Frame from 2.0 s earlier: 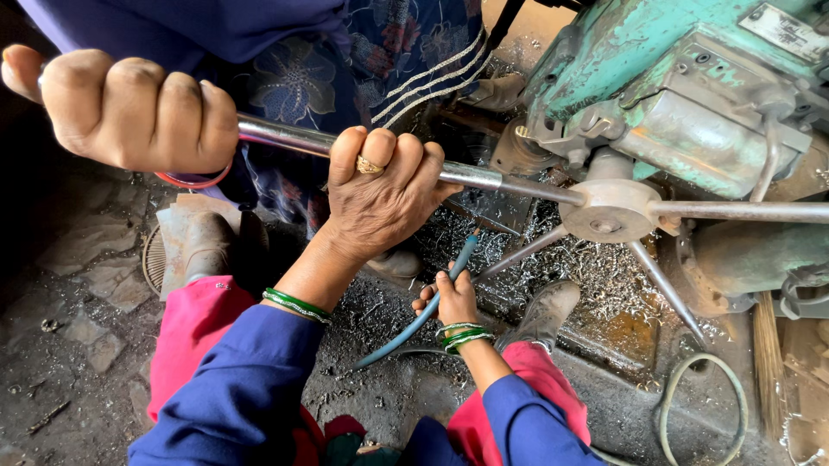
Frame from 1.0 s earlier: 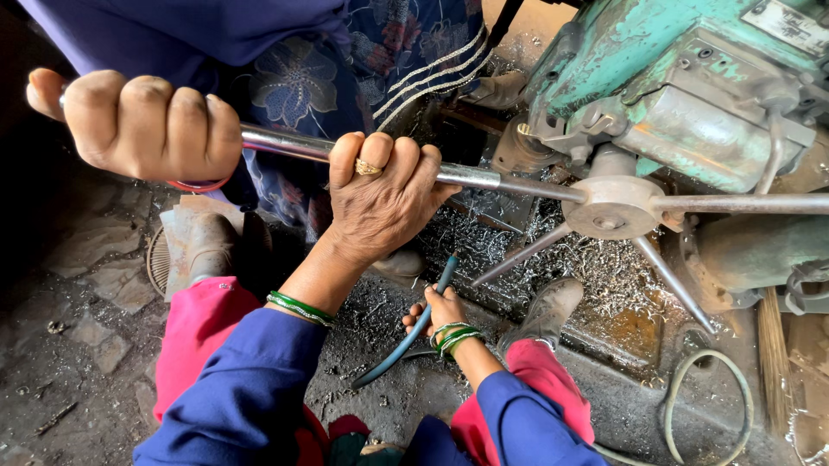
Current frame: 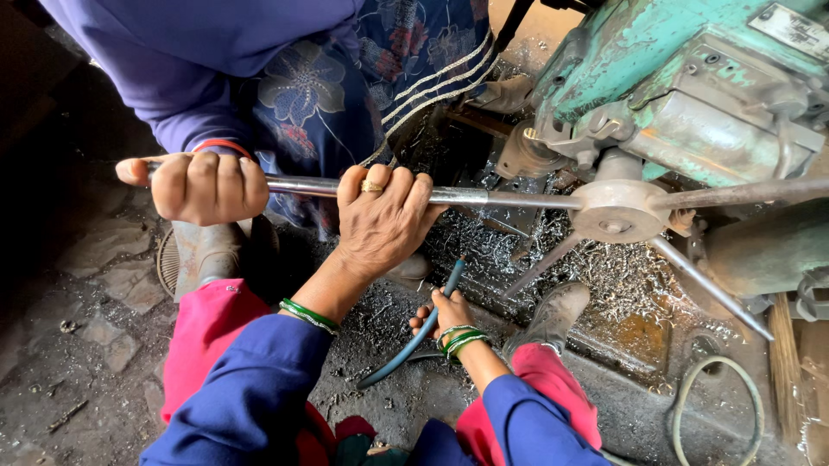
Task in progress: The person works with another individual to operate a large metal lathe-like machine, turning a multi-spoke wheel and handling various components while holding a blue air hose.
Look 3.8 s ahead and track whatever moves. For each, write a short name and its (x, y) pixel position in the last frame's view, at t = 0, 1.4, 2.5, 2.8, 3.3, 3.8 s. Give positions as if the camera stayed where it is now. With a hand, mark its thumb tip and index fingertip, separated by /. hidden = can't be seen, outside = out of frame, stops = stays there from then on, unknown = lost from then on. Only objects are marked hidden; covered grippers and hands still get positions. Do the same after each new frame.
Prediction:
blue air hose: (424, 331) (447, 347) (458, 355) (459, 362) (467, 370) (493, 369)
metal multi-spoke wheel: (617, 214) (616, 222) (626, 227) (625, 226) (597, 208) (589, 207)
left hand: (445, 201)/(426, 178) (464, 282)/(472, 225) (469, 229)/(465, 228) (446, 226)/(444, 217) (490, 306)/(485, 282) (509, 272)/(496, 238)
right hand: (436, 288)/(436, 295) (455, 308)/(458, 311) (466, 313)/(466, 319) (465, 319)/(465, 322) (470, 327)/(469, 328) (505, 319)/(508, 305)

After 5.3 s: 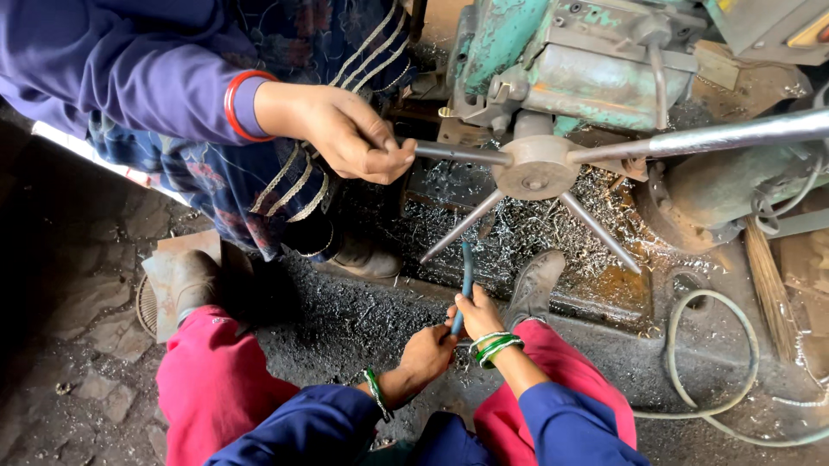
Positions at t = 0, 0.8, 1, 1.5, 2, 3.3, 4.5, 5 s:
blue air hose: (459, 320) (465, 309) (463, 314) (464, 322) (468, 327) (460, 331) (473, 330) (477, 326)
metal multi-spoke wheel: (535, 171) (535, 171) (535, 171) (535, 171) (535, 171) (553, 160) (548, 167) (536, 165)
left hand: (453, 339)/(453, 344) (463, 354)/(448, 323) (452, 366)/(446, 353) (438, 410)/(435, 387) (406, 434)/(420, 410) (458, 209)/(467, 170) (449, 195)/(467, 155) (443, 191)/(462, 150)
right hand: (458, 293)/(457, 293) (470, 282)/(468, 282) (469, 284)/(468, 285) (472, 286)/(471, 286) (475, 289)/(475, 289) (462, 271)/(456, 279) (476, 284)/(472, 283) (477, 282)/(473, 276)

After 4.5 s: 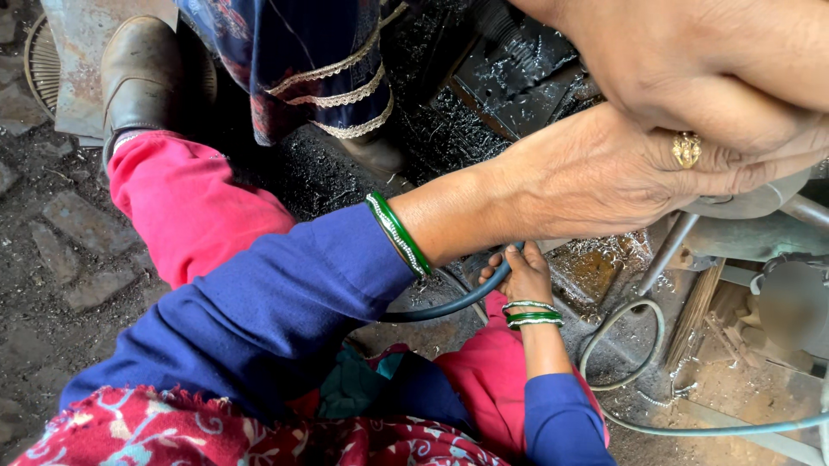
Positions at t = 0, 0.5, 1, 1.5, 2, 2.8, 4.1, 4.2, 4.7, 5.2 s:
blue air hose: (484, 289) (489, 286) (490, 278) (488, 276) (494, 278) (508, 270) (514, 295) stops
left hand: (641, 172)/(730, 139) (638, 163)/(737, 130) (584, 176)/(649, 118) (435, 237)/(435, 226) (436, 240)/(436, 227) (420, 252)/(417, 231) (423, 264)/(429, 237) (420, 260)/(422, 239) (421, 264)/(420, 237) (423, 257)/(435, 228)
right hand: (511, 246)/(505, 241) (514, 244)/(509, 234) (511, 241)/(510, 238) (509, 240)/(506, 238) (512, 244)/(509, 239) (514, 247)/(515, 237) (528, 255)/(527, 246) (530, 257)/(529, 249) stops

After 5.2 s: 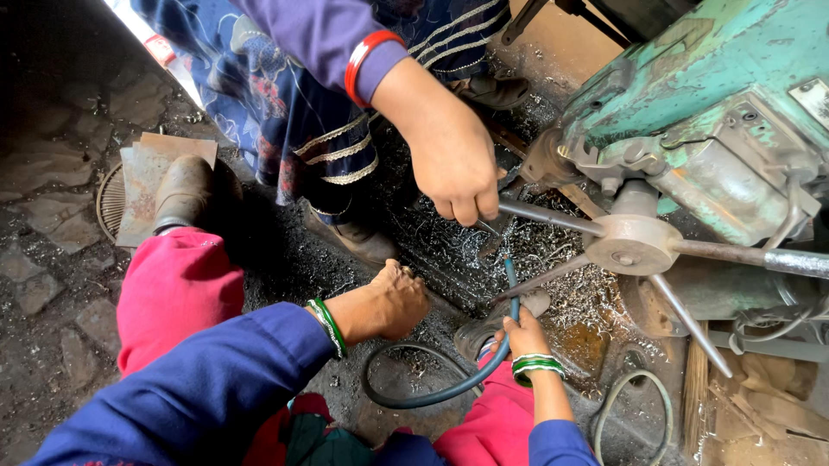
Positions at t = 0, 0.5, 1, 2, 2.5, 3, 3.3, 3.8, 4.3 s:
blue air hose: (500, 353) (496, 375) (469, 335) (451, 323) (440, 316) (438, 315) (438, 314) (429, 316) (426, 332)
left hand: (404, 316)/(414, 291) (401, 318)/(410, 291) (403, 320)/(415, 291) (401, 330)/(411, 296) (400, 335)/(407, 301) (401, 336)/(408, 302) (401, 333)/(403, 306) (408, 325)/(415, 303) (402, 321)/(407, 297)
right hand: (507, 319)/(505, 312) (493, 336)/(491, 337) (475, 309)/(476, 310) (463, 294)/(463, 295) (460, 284)/(459, 288) (458, 284)/(457, 284) (456, 283)/(457, 285) (439, 286)/(441, 287) (430, 304)/(430, 305)

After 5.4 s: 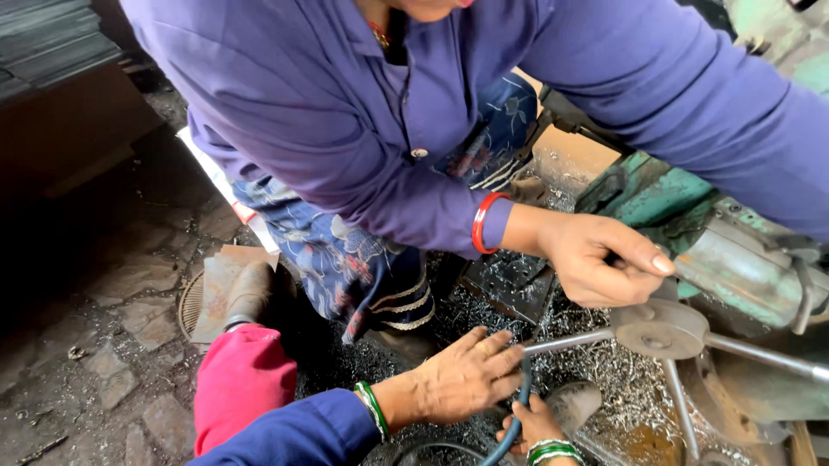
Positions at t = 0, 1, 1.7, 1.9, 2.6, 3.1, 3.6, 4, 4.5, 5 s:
blue air hose: (510, 435) (518, 431) (529, 404) (512, 404) (488, 410) (486, 398) stops
left hand: (488, 398)/(515, 377) (444, 424)/(443, 396) (452, 427)/(456, 384) (448, 423)/(452, 388) (445, 425)/(450, 402) (448, 450)/(446, 411) (451, 455)/(448, 425) (451, 455)/(448, 422) (449, 440)/(452, 410) (450, 440)/(458, 403)
right hand: (515, 404)/(514, 398) (517, 403)/(518, 398) (504, 404)/(505, 402) (496, 403)/(497, 402) (498, 388)/(496, 386) (497, 377)/(492, 379) stops

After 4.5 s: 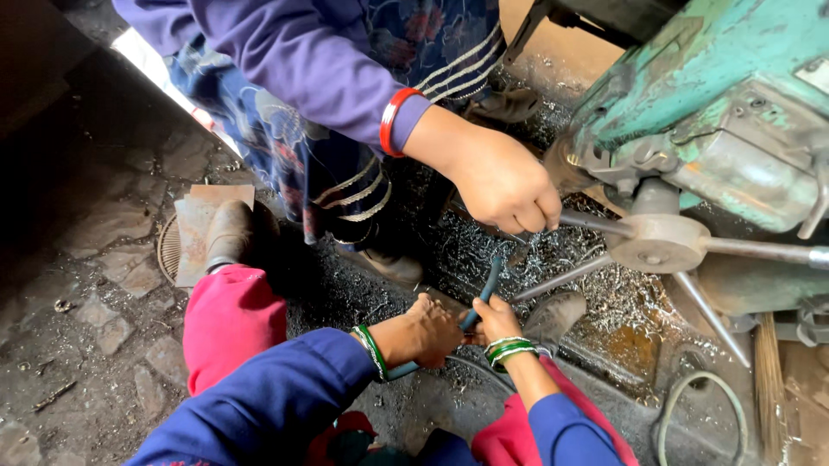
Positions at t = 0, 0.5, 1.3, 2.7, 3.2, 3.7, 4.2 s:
left hand: (438, 365)/(439, 337) (438, 365)/(444, 330) (437, 366)/(437, 335) (445, 349)/(440, 331) (451, 344)/(440, 325) (434, 357)/(437, 336) (467, 331)/(470, 300)

